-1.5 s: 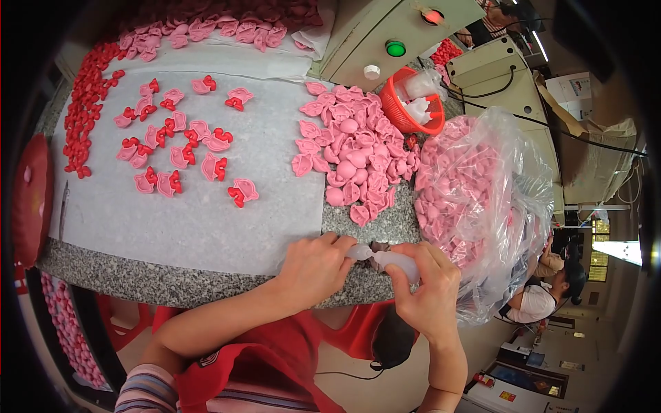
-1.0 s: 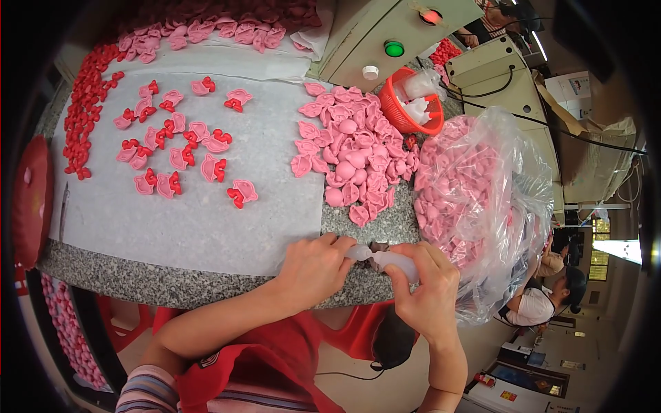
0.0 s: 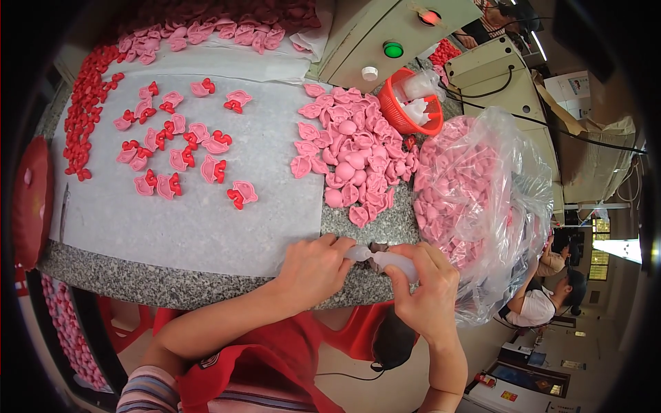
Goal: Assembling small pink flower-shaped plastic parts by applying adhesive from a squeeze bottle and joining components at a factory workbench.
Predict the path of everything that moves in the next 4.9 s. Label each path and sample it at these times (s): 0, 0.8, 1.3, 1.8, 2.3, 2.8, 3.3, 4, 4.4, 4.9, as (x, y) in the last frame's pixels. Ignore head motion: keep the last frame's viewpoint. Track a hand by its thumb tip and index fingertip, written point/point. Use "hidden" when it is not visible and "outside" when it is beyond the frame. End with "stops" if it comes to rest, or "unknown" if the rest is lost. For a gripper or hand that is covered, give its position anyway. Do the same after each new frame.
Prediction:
white glue bottle: (396, 264) (395, 264) (394, 265) (395, 269) (408, 256) (413, 258) (399, 272) stops
small red bottle cap: hidden hidden hidden hidden (326, 239) (418, 219) (367, 238) (311, 257) (319, 256) (320, 254)
right hand: (396, 265)/(401, 254) (396, 266)/(399, 253) (395, 266)/(399, 255) (393, 271)/(401, 259) (416, 267)/(409, 245) (425, 270)/(414, 244) (398, 276)/(404, 262) stops

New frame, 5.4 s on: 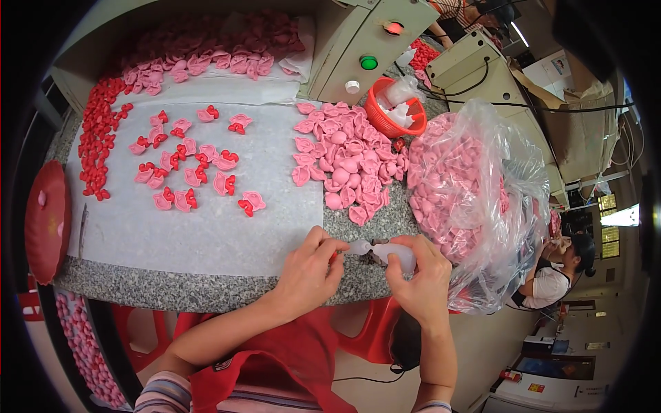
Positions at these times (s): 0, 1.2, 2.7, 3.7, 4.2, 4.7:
white glue bottle: (396, 256) (396, 255) (397, 254) (398, 268) (395, 267) (421, 253)
small red bottle cap: hidden (330, 259) (330, 258) (334, 246) (415, 241) (442, 232)
left hand: (337, 259)/(343, 245) (334, 259)/(339, 241) (335, 259)/(340, 240) (344, 251)/(346, 235) (428, 233)/(426, 223) (466, 230)/(464, 219)
right hand: (397, 254)/(400, 243) (398, 253)/(398, 241) (399, 253)/(399, 242) (406, 278)/(405, 259) (404, 285)/(404, 260) (439, 272)/(430, 241)

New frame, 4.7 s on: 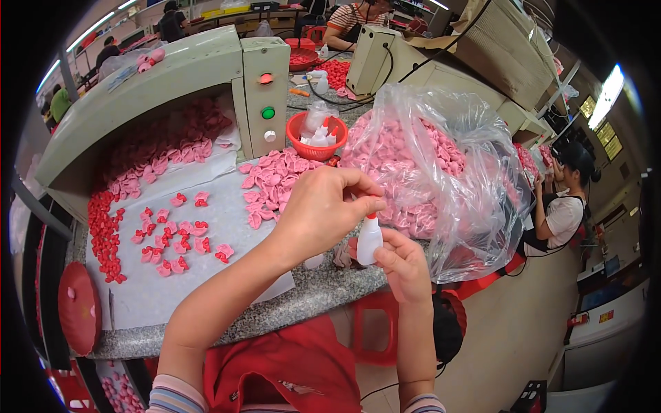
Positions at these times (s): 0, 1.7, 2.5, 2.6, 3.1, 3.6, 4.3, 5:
white glue bottle: (369, 242) (314, 137) stops
small red bottle cap: (372, 215) hidden (327, 129) stops
left hand: (375, 201)/(373, 193) (302, 132)/(302, 116) (325, 276)/(311, 242) (324, 272)/(312, 246) (322, 272)/(319, 258) stops
right hand: (378, 249)/(367, 227) (404, 254)/(409, 245) (335, 260)/(335, 248) (333, 259)/(331, 247) (329, 260)/(333, 250) (330, 260)/(327, 249) (331, 261)/(332, 250) (326, 263)/(334, 253)

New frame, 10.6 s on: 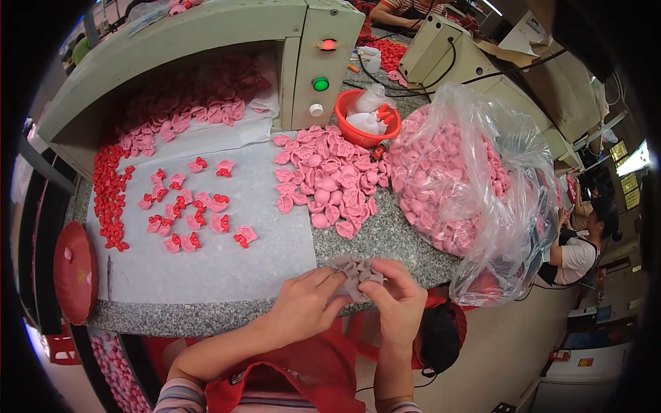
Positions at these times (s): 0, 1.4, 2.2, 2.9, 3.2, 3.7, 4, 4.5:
small translucent squeeze bottle: (342, 287) (344, 260) (344, 260) (344, 260) (344, 260) (344, 264) (344, 264) (319, 257)
grey rag: (356, 276) (344, 326) (330, 351) (356, 271) (397, 237) stops
pink plastic piece with red bow: (245, 236) (245, 236) (245, 236) (245, 236) (245, 236) (261, 236) (268, 248) (263, 249)
left hand: (341, 300)/(344, 278) (331, 332)/(335, 319) (331, 336)/(332, 325) (352, 271)/(351, 254) (348, 265)/(341, 240) (256, 231)/(256, 229) (262, 237)/(268, 234) (241, 245)/(265, 233)
right hand: (364, 282)/(375, 265) (353, 316)/(360, 303) (371, 333)/(379, 309) (365, 271)/(367, 262) (425, 242)/(432, 226) (355, 273)/(370, 246) (349, 271)/(359, 250) (338, 269)/(342, 255)

